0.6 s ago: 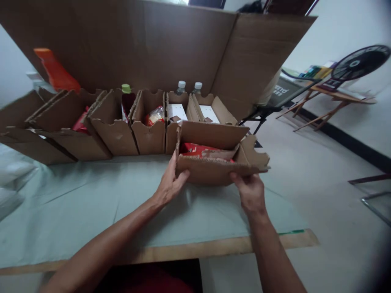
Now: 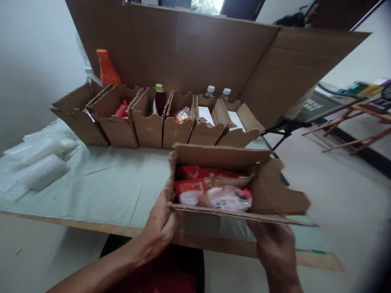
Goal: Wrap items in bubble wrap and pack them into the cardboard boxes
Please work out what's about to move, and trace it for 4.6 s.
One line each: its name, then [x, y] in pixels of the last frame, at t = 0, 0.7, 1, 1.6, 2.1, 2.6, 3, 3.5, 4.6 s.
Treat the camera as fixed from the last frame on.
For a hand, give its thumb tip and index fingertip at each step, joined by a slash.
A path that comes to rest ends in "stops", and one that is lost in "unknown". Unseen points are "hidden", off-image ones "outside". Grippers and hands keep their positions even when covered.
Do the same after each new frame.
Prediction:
cardboard box with red snack packets: [229, 187] [285, 177] [283, 165] [278, 143] [266, 130] stops
cardboard box with white carton: [238, 124] [238, 124] [238, 124] [238, 124] [238, 124] [243, 129] [280, 206] [264, 196] [194, 149]
left hand: [181, 200]/[179, 177] [259, 247]/[266, 201] [248, 236]/[262, 212] [225, 226]/[227, 206] [225, 224]/[227, 205] [211, 202]/[217, 192] [208, 190]/[204, 166] [218, 181]/[213, 164] [168, 171]/[160, 158]

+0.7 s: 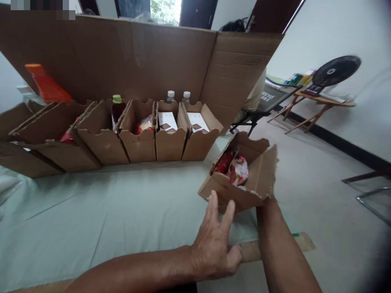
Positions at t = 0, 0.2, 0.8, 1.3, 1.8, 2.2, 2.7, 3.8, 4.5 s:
cardboard box with red snack packets: [239, 174] [237, 162] [234, 139] [221, 129] stops
cardboard box with white carton: [200, 132] [200, 132] [200, 132] [200, 132] [201, 132] [240, 203] [220, 195] [159, 161] [168, 154]
left hand: [232, 250]/[231, 200] [222, 241]/[231, 210] [199, 235]/[200, 212] [199, 234]/[200, 211] [184, 212]/[189, 199] [174, 201]/[168, 176] [180, 191]/[175, 172] [132, 189]/[122, 175] [133, 190]/[124, 171]

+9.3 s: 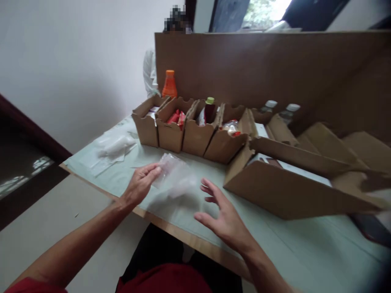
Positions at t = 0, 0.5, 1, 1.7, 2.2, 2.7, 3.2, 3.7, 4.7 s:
bubble wrap strip: [174, 175] [203, 191] [199, 206] [191, 190] [195, 189] [195, 192] [194, 196] [192, 205] [354, 140]
left hand: [162, 166]/[165, 167] [203, 172]/[201, 179] [184, 169]/[194, 162] [182, 199]/[184, 184] [183, 206]/[186, 190] [184, 205]/[189, 199] [184, 202]/[187, 196] [191, 206]/[190, 201] [212, 201]/[213, 193]
right hand: [197, 208]/[204, 179] [204, 206]/[203, 189] [206, 230]/[209, 214] [211, 217]/[212, 200] [196, 219]/[190, 212] [199, 218]/[193, 210] [198, 215]/[192, 206] [199, 212]/[195, 206] [348, 148]/[349, 146]

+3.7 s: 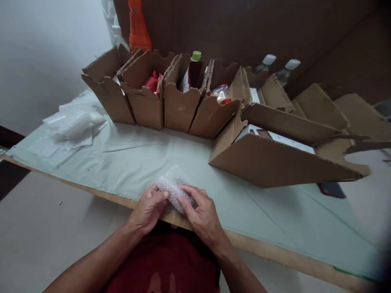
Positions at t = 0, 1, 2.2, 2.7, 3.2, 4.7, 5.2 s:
cardboard box with white carton: [281, 151] [281, 151] [281, 151] [285, 158] [307, 172] [301, 160] [322, 153]
bubble wrap strip: [174, 190] outside [252, 127] [243, 137] [231, 143] [277, 169] [296, 158]
left hand: [172, 191]/[173, 184] [196, 182]/[198, 172] [206, 183]/[210, 172] [249, 164]/[236, 131] [231, 186]/[217, 144] [278, 237]/[308, 205] [292, 224]/[322, 195]
right hand: [182, 195]/[178, 189] [388, 105]/[386, 102] [305, 126]/[296, 121] [296, 180]/[302, 172] [296, 204]/[304, 189] [353, 153]/[332, 133] unknown

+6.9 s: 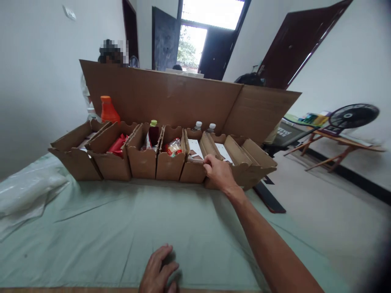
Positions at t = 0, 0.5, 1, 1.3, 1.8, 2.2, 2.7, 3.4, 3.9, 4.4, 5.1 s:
cardboard box with white carton: [195, 157] [241, 241] [193, 206] [177, 194] [181, 192] [185, 191] [182, 190] [194, 179] [193, 183] stops
white printed carton: [195, 150] [230, 218] [187, 202] [173, 188] [169, 189] [183, 187] [186, 188] [193, 172] stops
bubble wrap strip: hidden hidden hidden hidden hidden hidden hidden hidden [12, 193] [55, 204] [176, 250]
left hand: [165, 275]/[177, 268] [168, 251]/[166, 221] [163, 223]/[156, 203] [148, 212]/[141, 195] [148, 212]/[143, 199] [148, 211]/[146, 200] [150, 214]/[143, 198] [163, 215]/[158, 188] [44, 206]/[37, 191] [35, 221]/[52, 211] [160, 257]/[164, 236]
right hand: [205, 165]/[201, 164] outside/[324, 260] [219, 248]/[219, 220] [219, 219]/[214, 198] [187, 197]/[172, 182] [201, 196]/[184, 184] [200, 224]/[204, 210] [203, 207]/[206, 202] unknown

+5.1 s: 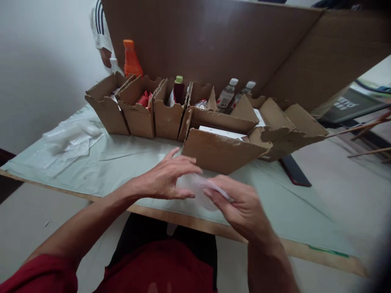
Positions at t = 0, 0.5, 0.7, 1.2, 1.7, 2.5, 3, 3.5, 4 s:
bubble wrap strip: [205, 190] [206, 194] [200, 194] [196, 193] [200, 194] [154, 194] [149, 174] [151, 171] [146, 173]
left hand: [191, 191]/[194, 178] [158, 180]/[156, 181] [155, 169]/[154, 159] [184, 208]/[185, 185] [156, 182]/[152, 179] [149, 151]/[150, 135] [134, 206]/[144, 189] [139, 189]/[139, 171] [135, 197]/[138, 192]
right hand: [208, 189]/[202, 192] [259, 190]/[258, 189] [252, 190]/[260, 184] [225, 202]/[228, 190] [240, 196]/[242, 195] [156, 247]/[147, 232] [163, 195]/[152, 191] [157, 202]/[150, 193] [153, 190]/[148, 191]

